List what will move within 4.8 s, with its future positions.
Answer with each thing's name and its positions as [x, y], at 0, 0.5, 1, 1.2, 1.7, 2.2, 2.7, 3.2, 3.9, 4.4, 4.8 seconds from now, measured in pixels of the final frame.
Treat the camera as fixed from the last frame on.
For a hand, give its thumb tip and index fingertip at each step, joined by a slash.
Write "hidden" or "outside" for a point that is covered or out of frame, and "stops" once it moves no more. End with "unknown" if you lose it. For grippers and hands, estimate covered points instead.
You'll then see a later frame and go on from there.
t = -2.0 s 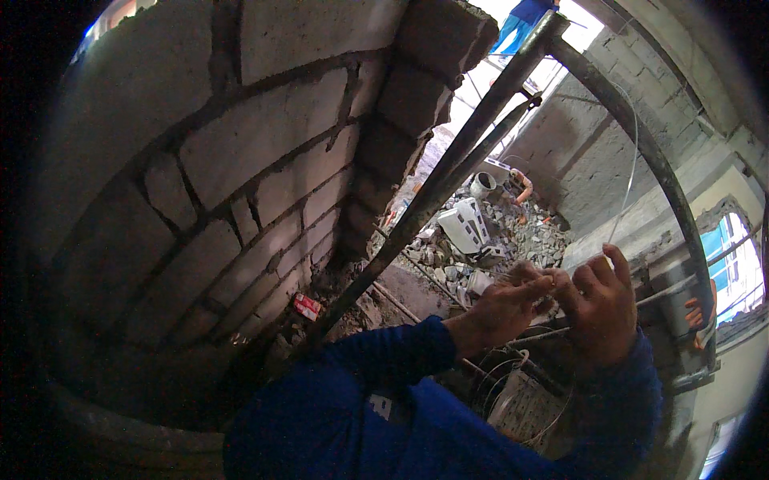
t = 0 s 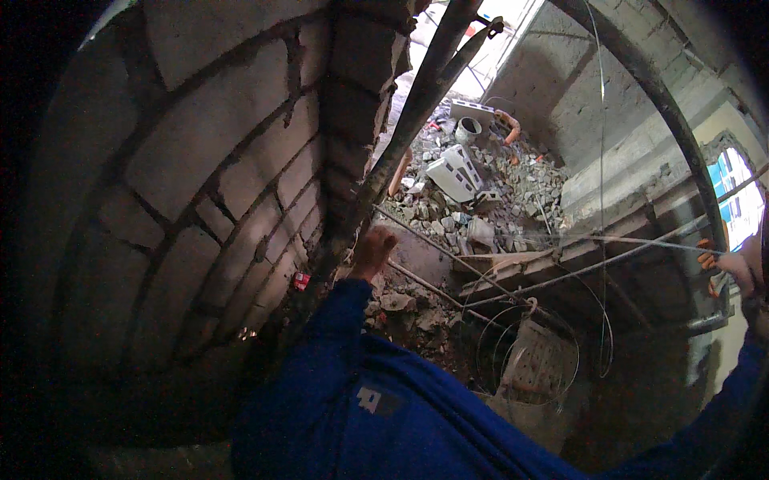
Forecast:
long thin metal wire: [649, 244] [580, 292] [683, 109] hidden [594, 6] outside [579, 30] [566, 72] [536, 78] [483, 87] [495, 74]
left hand: [400, 235]/[391, 232] [377, 299]/[372, 306] [340, 347]/[336, 353] [337, 358]/[334, 360] [460, 104]/[445, 119] [509, 9]/[495, 6] outside [538, 31]/[529, 9] [374, 173]/[375, 184] [386, 171]/[381, 179] [369, 194]/[372, 197]
right hand: [722, 259]/[736, 259] [635, 292]/[660, 276] [715, 138]/[725, 128] unknown

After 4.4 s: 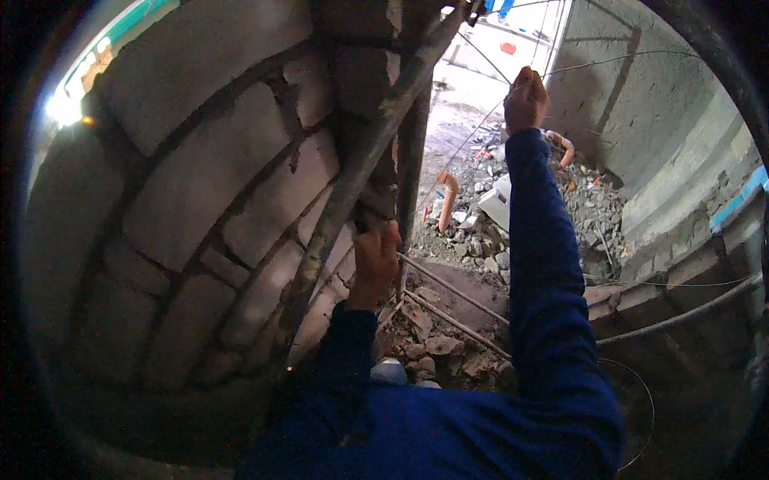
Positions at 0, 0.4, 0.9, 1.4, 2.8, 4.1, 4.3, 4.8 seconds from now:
long thin metal wire: [502, 103] [518, 84] [516, 87] [511, 103] [523, 92] [466, 100] [485, 85] [477, 106]
left hand: [391, 221]/[391, 229] [383, 245]/[389, 247] [384, 249]/[386, 250] [386, 244]/[386, 256] [417, 205]/[422, 217] [401, 193]/[410, 197] [388, 239]/[392, 241] [383, 258]/[386, 259]
right hand: [525, 68]/[514, 82] [520, 99]/[510, 114] [517, 119]/[501, 140] [509, 119]/[495, 144] [511, 149]/[502, 172] [457, 153]/[454, 148] [498, 155]/[488, 180] [466, 141]/[463, 145]

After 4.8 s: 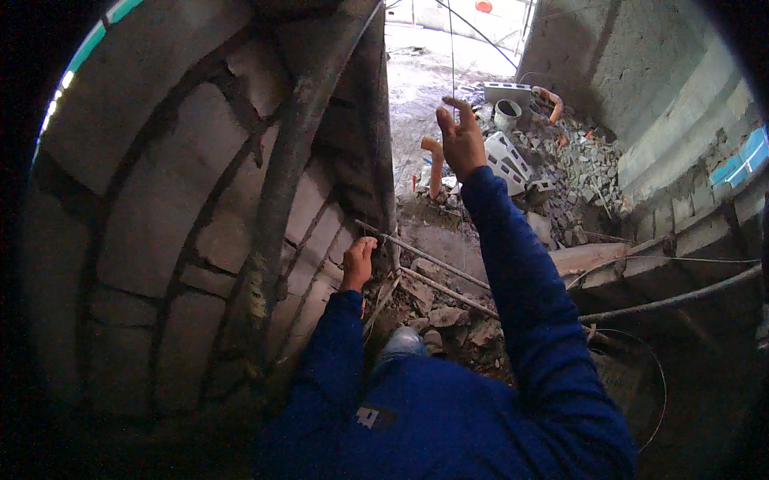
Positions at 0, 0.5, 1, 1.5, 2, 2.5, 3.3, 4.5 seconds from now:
long thin metal wire: [453, 66] [426, 51] [443, 36] outside outside [452, 14] [448, 61] [459, 47]
left hand: [370, 241]/[374, 241] [363, 243]/[367, 239] [365, 232]/[368, 224] [379, 175]/[386, 178] [408, 105]/[419, 106] [385, 156]/[381, 129] [439, 130]/[454, 150] [458, 133]/[465, 138]
right hand: [443, 107]/[441, 111] [415, 104]/[419, 120] [429, 126]/[430, 139] [458, 125]/[440, 134] [443, 137]/[431, 154] [456, 153]/[440, 160] [528, 213]/[542, 192] unknown

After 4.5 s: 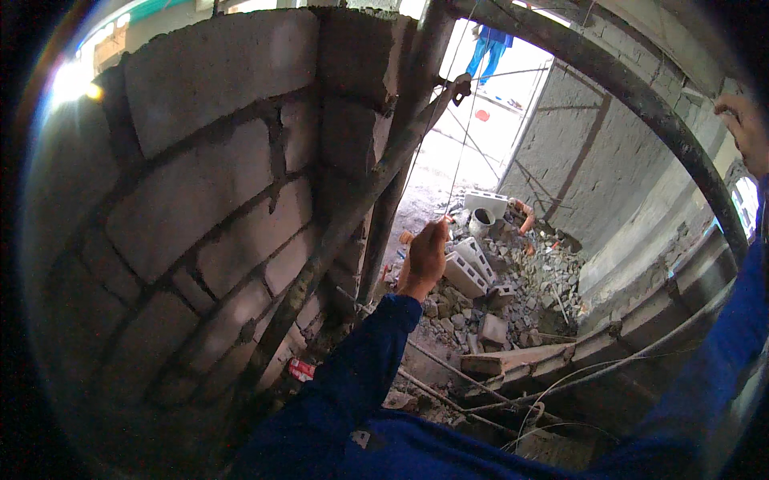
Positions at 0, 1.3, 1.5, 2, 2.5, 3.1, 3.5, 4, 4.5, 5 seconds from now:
long thin metal wire: [459, 162] [496, 180] [489, 203] [508, 102] [498, 51] [512, 48] [468, 148] [515, 35] [527, 25] [515, 24]
left hand: [441, 227]/[446, 232] [483, 228]/[485, 246] [481, 260]/[479, 271] [348, 307]/[350, 315] [345, 308]/[348, 318] [320, 340]/[327, 350] [306, 294]/[314, 307] [344, 245]/[342, 263] [367, 214]/[370, 224] [403, 208]/[409, 208]
right hand: [726, 117]/[719, 111] [485, 102]/[497, 87] [486, 128]/[481, 127] [498, 134]/[479, 135] [421, 127]/[417, 121] [410, 129]/[412, 123] [430, 183]/[429, 193] [480, 233]/[468, 248] [437, 223]/[431, 229] [438, 231]/[430, 251]

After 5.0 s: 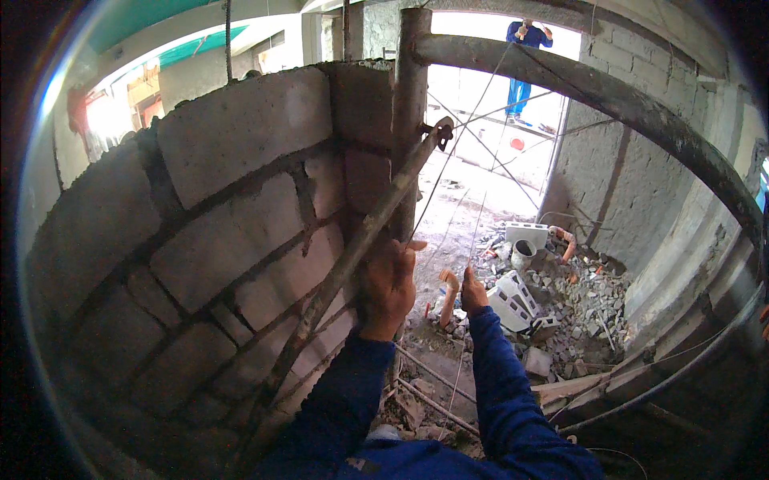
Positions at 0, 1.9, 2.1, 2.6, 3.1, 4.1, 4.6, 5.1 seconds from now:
long thin metal wire: [507, 50] [452, 215] [452, 216] [460, 209] [476, 195] [490, 188] [523, 168] [475, 210]
left hand: [409, 251]/[418, 250] [443, 414]/[435, 410] [441, 420]/[438, 420] [442, 412]/[439, 416] [375, 387]/[374, 394] [375, 350]/[378, 346] [366, 345]/[371, 344] [375, 352]/[376, 351]
right hand: [465, 268]/[461, 288] [456, 306]/[448, 325] [453, 310]/[444, 323] [469, 302]/[465, 307] [467, 276]/[467, 273] [421, 257]/[417, 261] [411, 273]/[404, 283] [413, 280]/[413, 286]

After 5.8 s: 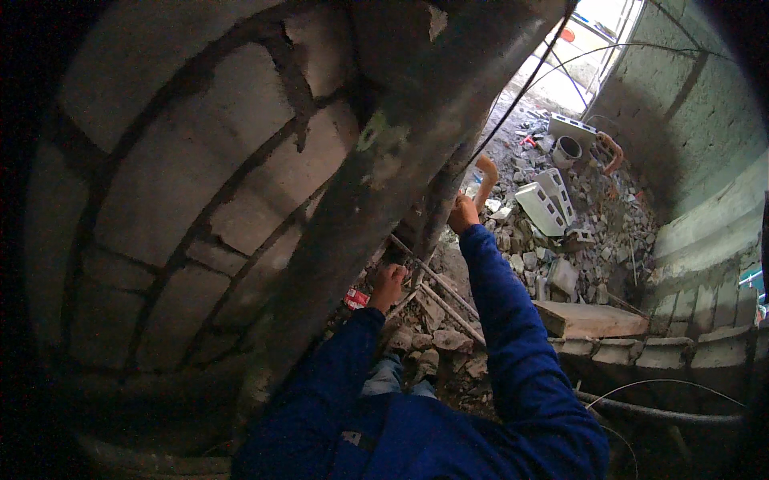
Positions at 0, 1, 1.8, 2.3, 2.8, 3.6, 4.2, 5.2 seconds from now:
long thin metal wire: [535, 78] [537, 46] [549, 56] [595, 67] [606, 63] [537, 30] [544, 25] outside
left hand: [404, 269]/[403, 269] [390, 294]/[392, 297] [394, 284]/[393, 287] [390, 262]/[379, 251] [399, 267]/[404, 263] [396, 276]/[394, 277] stops
right hand: [442, 192]/[437, 200] [443, 171]/[433, 165] [439, 184]/[437, 167] [454, 178]/[453, 163] [471, 186]/[472, 161] [435, 205]/[432, 198] [471, 171]/[469, 160] unknown

